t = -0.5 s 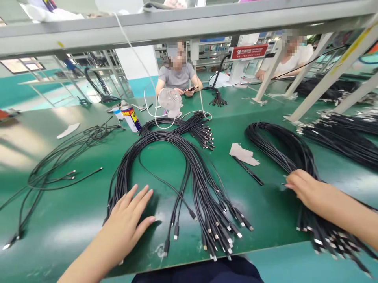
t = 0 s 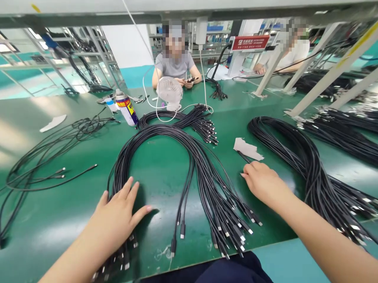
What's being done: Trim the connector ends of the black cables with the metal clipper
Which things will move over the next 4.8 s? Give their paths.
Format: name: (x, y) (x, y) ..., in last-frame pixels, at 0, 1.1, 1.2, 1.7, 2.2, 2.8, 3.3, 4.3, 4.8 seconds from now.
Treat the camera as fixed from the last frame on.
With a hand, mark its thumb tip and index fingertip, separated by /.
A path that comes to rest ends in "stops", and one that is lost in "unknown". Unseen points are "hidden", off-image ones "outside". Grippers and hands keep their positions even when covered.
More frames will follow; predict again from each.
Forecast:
metal nail clipper: (243, 175) (251, 173) (251, 173) (251, 173) (251, 173) (240, 168) (234, 175) (221, 192) (224, 193)
arched bundle of black cables: (176, 134) (180, 136) (182, 137) (193, 137) (195, 138) (188, 140) (188, 137) (187, 139) (182, 136)
left hand: (149, 202)/(145, 181) (164, 233)/(168, 203) (199, 236)/(199, 205) (232, 230)/(213, 192) (234, 205)/(225, 203) (215, 201)/(208, 201) (213, 195)/(206, 195) (181, 186)/(174, 189) (128, 155)/(120, 159)
right hand: (240, 173)/(244, 173) (199, 187)/(211, 161) (206, 193)/(214, 167) (238, 192)/(220, 180) (244, 176)/(233, 170) (241, 170)/(241, 174) (204, 175)/(207, 169) (208, 194)/(214, 196) (216, 194)/(224, 202)

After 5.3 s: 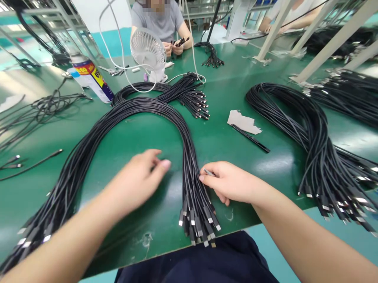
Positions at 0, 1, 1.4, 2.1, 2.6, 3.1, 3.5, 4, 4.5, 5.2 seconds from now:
metal nail clipper: (209, 173) (206, 174) hidden hidden (221, 160) (216, 160) (217, 151) (211, 156) (215, 145) (215, 150)
arched bundle of black cables: (167, 112) (168, 111) (167, 113) (167, 112) (170, 112) (175, 113) (174, 112) (173, 109) (170, 108) (176, 109)
left hand: (174, 165)/(166, 155) (196, 163)/(196, 162) (196, 171)/(194, 161) (190, 166)/(177, 144) (241, 184)/(242, 195) (223, 181)/(219, 183) (214, 172)/(217, 181) (213, 168)/(214, 181) (212, 166)/(212, 177) (214, 169)/(208, 180)
right hand: (199, 179)/(205, 186) (204, 177)/(211, 181) (195, 170)/(199, 178) (206, 154)/(210, 164) (197, 161)/(210, 174) (211, 151)/(201, 159) (216, 152)/(213, 137) (213, 174)/(209, 160) (225, 151)/(221, 142) (225, 152)/(222, 146)

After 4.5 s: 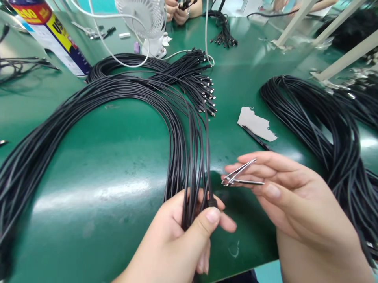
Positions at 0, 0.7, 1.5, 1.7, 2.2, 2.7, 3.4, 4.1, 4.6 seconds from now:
metal nail clipper: (239, 175) (241, 187) (243, 189) (245, 191) (245, 192) (243, 202) (242, 201) (257, 183) (249, 170)
arched bundle of black cables: (165, 99) (174, 103) (173, 102) (172, 102) (170, 102) stops
left hand: (225, 200)/(219, 207) (234, 215)/(217, 220) (228, 208)/(223, 215) (232, 208)/(227, 215) (232, 219)/(202, 218) (234, 217)/(203, 217) (233, 214)/(203, 216) (234, 211)/(222, 207) (251, 227)/(215, 208)
right hand: (257, 189)/(245, 165) (257, 191)/(247, 174) (259, 197)/(252, 179) (249, 193)/(252, 179) (254, 200)/(253, 178) (252, 213)/(255, 187) (240, 205)/(251, 190) (282, 184)/(256, 170) (242, 171)/(244, 160)

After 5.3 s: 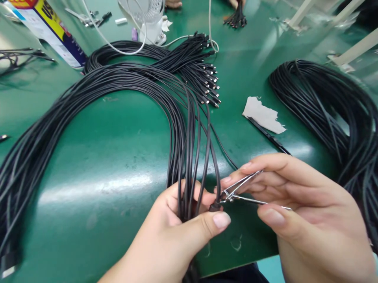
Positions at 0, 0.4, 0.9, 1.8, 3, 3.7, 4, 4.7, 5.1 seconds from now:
metal nail clipper: (241, 189) (242, 190) (244, 192) (239, 194) (236, 197) (268, 186) (275, 184) (256, 193) (256, 197)
left hand: (237, 224)/(209, 208) (233, 222)/(207, 208) (229, 213)/(209, 205) (231, 212)/(203, 207) (228, 209)/(204, 209) (257, 243)/(232, 215) (261, 248)/(238, 202) (241, 217)/(223, 218) (266, 260)/(212, 215)
right hand: (254, 202)/(248, 170) (253, 204)/(247, 174) (244, 199)/(248, 181) (244, 207)/(247, 179) (232, 203)/(239, 184) (283, 206)/(283, 173) (296, 196)/(295, 165) (273, 210)/(268, 174) (271, 210)/(267, 176)

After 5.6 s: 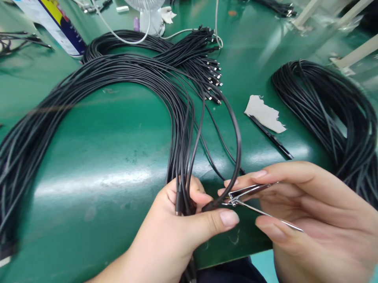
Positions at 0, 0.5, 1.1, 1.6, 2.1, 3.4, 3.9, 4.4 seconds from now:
metal nail clipper: (249, 195) (247, 197) (258, 186) (257, 185) (256, 187) (307, 174) (306, 178) (301, 179)
left hand: (241, 219)/(198, 207) (243, 223)/(199, 209) (250, 208)/(216, 202) (239, 197)/(223, 208) (240, 203)/(223, 216) (234, 192)/(240, 199) (245, 210)/(237, 175) (252, 218)/(231, 175)
right hand: (241, 210)/(258, 176) (247, 215)/(260, 186) (264, 193)/(270, 169) (252, 197)/(269, 170) (247, 198)/(263, 173) unknown

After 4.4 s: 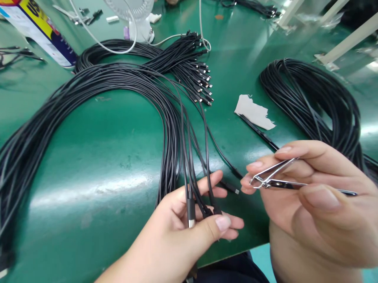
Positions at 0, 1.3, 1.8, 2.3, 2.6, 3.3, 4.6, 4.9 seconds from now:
metal nail clipper: (274, 175) (242, 182) (235, 183) (236, 184) (243, 184) (229, 189) (268, 176) (265, 179)
left hand: (239, 215)/(221, 175) (227, 200)/(216, 199) (219, 196)/(210, 196) (219, 200)/(211, 199) (221, 198)/(212, 196) (222, 202)/(194, 196) (247, 226)/(228, 195) (242, 222)/(225, 175)
right hand: (298, 182)/(288, 156) (249, 189)/(256, 164) (239, 193)/(250, 168) (239, 196)/(251, 174) (249, 192)/(258, 169) (228, 199)/(244, 174) (289, 184)/(291, 160) (284, 187)/(288, 162)

